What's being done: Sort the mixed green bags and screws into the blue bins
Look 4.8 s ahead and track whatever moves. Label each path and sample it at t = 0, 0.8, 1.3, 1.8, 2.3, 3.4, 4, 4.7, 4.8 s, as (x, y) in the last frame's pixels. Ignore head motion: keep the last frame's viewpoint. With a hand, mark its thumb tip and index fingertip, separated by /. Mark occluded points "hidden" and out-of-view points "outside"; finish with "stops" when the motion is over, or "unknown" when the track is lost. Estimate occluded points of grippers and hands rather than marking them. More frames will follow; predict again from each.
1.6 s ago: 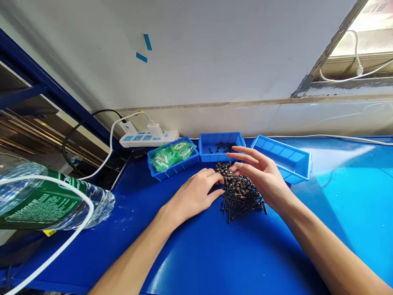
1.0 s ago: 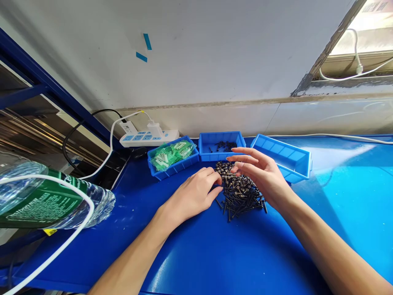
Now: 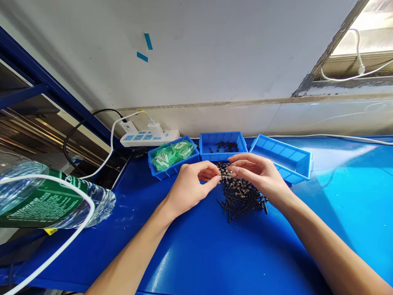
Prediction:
black screw: hidden hidden hidden (223, 184) (225, 174) hidden hidden hidden hidden
black screw: hidden hidden hidden hidden hidden hidden (223, 177) (232, 170) (232, 171)
left hand: (222, 177)/(221, 179) (218, 188)/(220, 188) (228, 193)/(232, 193) (221, 189)/(226, 184) (223, 179)/(220, 166) (218, 187)/(220, 189) (225, 174)/(215, 173) (222, 187)/(222, 186) (222, 190)/(223, 187)
right hand: (229, 169)/(227, 163) (238, 158)/(234, 145) (240, 160)/(233, 153) (239, 161)/(233, 157) (228, 172)/(227, 174) (237, 160)/(233, 152) (223, 180)/(222, 179) (237, 173)/(232, 168) (237, 173)/(232, 168)

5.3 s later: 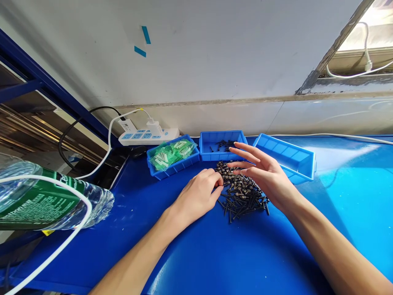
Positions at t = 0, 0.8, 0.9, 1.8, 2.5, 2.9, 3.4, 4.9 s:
short silver screw: hidden hidden hidden hidden (217, 173) (223, 175) (273, 144) (265, 154)
left hand: (219, 186)/(220, 190) (215, 180)/(216, 185) (217, 177)/(219, 181) (218, 181)/(224, 181) (217, 175)/(220, 172) (224, 176)/(217, 164) (213, 175)/(218, 177) (212, 183)/(213, 188)
right hand: (240, 169)/(232, 145) (236, 170)/(229, 159) (232, 174)/(227, 164) (234, 168)/(234, 144) (229, 171)/(226, 162) (225, 182)/(222, 178) (271, 145)/(272, 144) (249, 171)/(245, 172)

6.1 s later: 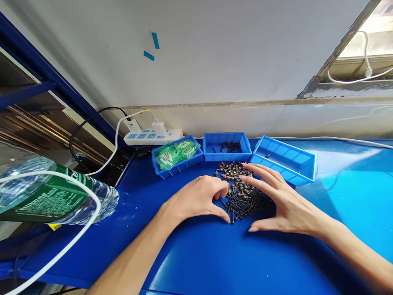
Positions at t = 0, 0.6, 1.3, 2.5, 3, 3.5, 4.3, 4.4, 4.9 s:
pile of black and silver screws: (240, 191) (231, 182) stops
black screw: hidden hidden hidden hidden hidden hidden (219, 173) (222, 173) (225, 179)
left hand: (231, 226)/(220, 203) (218, 195)/(214, 194) (218, 189)/(212, 189) (221, 180)/(218, 170) (224, 184)/(218, 173) (217, 182)/(221, 184) (219, 174)/(220, 177) (220, 175)/(222, 176) (223, 180)/(219, 173)
right hand: (247, 227)/(238, 178) (224, 204)/(220, 176) (237, 172)/(231, 165) (236, 175)/(231, 173) (230, 185)/(228, 182) (236, 149)/(236, 140) (237, 166)/(234, 161) (234, 170)/(230, 165) (226, 184)/(224, 181)

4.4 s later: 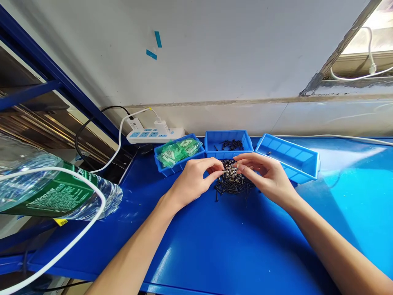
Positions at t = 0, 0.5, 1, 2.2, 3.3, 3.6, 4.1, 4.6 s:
black screw: hidden hidden hidden hidden hidden (217, 173) (226, 175) (232, 170)
left hand: (221, 172)/(224, 173) (225, 177)/(221, 170) (216, 183)/(218, 188) (219, 175)/(220, 177) (211, 184)/(212, 188) (216, 175)/(217, 178) (226, 175)/(217, 166) (226, 191)/(220, 180)
right hand: (236, 167)/(232, 162) (228, 180)/(226, 178) (238, 161)/(239, 139) (233, 169)/(230, 162) (239, 163)/(238, 146) (236, 166)/(233, 156) (229, 177)/(224, 174) (232, 172)/(230, 166)

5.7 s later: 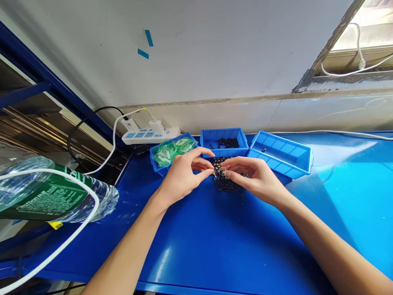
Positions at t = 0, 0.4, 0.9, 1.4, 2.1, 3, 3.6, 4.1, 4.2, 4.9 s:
black screw: hidden hidden hidden (213, 184) (221, 172) hidden hidden hidden hidden hidden
black screw: hidden hidden hidden hidden hidden hidden (220, 186) (220, 175) (220, 174) hidden
left hand: (216, 170)/(215, 159) (221, 174)/(217, 158) (216, 188)/(215, 187) (212, 183)/(209, 188) (223, 175)/(215, 169) (218, 191)/(215, 193) (218, 187)/(216, 191) (218, 176)/(217, 178) (218, 175)/(217, 177) (214, 183)/(214, 187)
right hand: (222, 173)/(219, 170) (221, 177)/(219, 175) (231, 157)/(231, 142) (231, 161)/(229, 152) (221, 174)/(221, 170) (232, 160)/(231, 141) (235, 157)/(233, 142) (221, 179)/(218, 177) (221, 177)/(218, 176) (232, 160)/(228, 146)

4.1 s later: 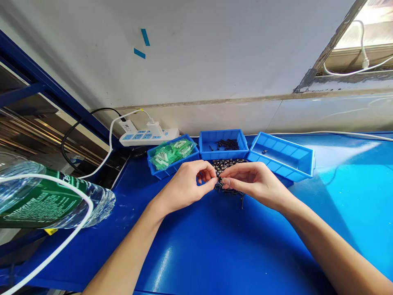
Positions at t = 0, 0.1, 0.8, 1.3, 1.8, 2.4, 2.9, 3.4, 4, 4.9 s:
left hand: (217, 180)/(216, 182) (217, 179)/(216, 181) (214, 187)/(213, 191) (216, 177)/(216, 180) (214, 173)/(214, 164) (228, 176)/(216, 164) (212, 184)/(217, 183) (214, 181)/(214, 184) (211, 182)/(219, 181) (214, 181)/(216, 183)
right hand: (219, 184)/(217, 181) (220, 182)/(217, 180) (232, 164)/(227, 149) (231, 165)/(227, 153) (223, 179)/(217, 173) (223, 179)/(222, 176) (236, 161)/(234, 146) (232, 165)/(229, 159) (231, 166)/(227, 149) (232, 165)/(230, 149)

